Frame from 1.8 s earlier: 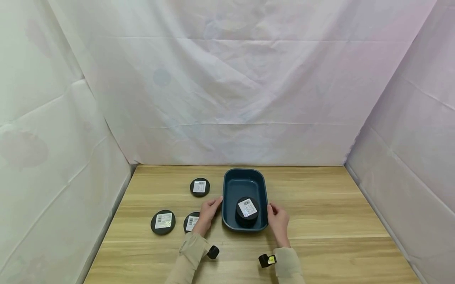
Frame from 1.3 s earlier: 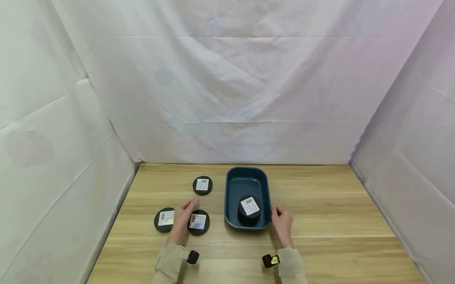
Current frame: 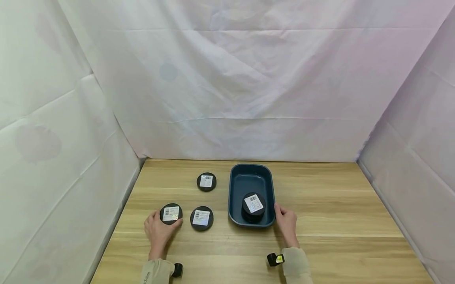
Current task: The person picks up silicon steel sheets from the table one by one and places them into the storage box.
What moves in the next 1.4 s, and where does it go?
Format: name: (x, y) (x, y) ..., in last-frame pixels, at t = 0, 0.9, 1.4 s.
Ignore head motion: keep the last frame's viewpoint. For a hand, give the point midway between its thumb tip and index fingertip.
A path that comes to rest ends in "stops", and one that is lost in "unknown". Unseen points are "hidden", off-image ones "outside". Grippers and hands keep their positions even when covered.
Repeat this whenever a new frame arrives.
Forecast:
black round steel sheet with white label: (171, 215) (170, 195) (186, 173)
left hand: (168, 217) (167, 197) (185, 174)

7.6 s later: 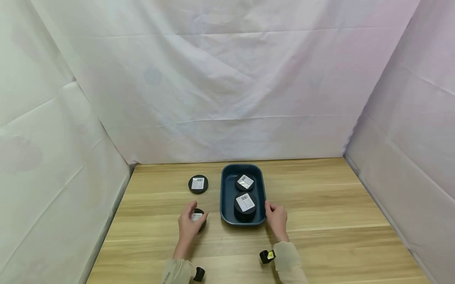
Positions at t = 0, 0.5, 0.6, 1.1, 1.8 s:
black round steel sheet with white label: (197, 219) (195, 219) (194, 220) (194, 220) (189, 209)
left hand: (201, 209) (194, 216) (192, 218) (192, 225) (189, 214)

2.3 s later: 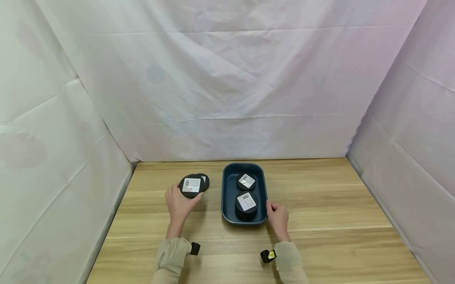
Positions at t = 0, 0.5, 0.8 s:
black round steel sheet with white label: (191, 186) (199, 178) (210, 174)
left hand: (191, 190) (198, 182) (209, 176)

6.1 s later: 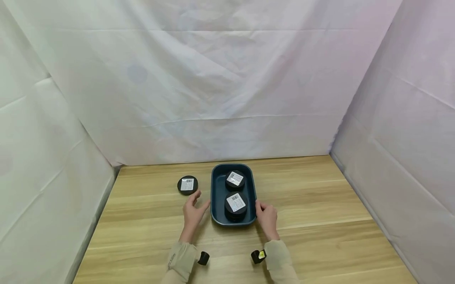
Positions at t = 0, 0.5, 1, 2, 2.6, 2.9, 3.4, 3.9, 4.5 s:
black round steel sheet with white label: (188, 185) (188, 185) (188, 185) (188, 185) (188, 185) (188, 184) (186, 184) (191, 174) (211, 165)
left hand: (203, 197) (199, 201) (183, 207) (179, 191) (186, 187) (186, 188) (184, 187) (190, 178) (210, 168)

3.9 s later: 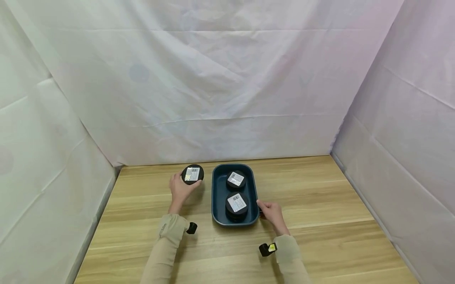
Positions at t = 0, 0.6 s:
black round steel sheet with white label: (192, 174) (212, 165)
left hand: (191, 178) (210, 168)

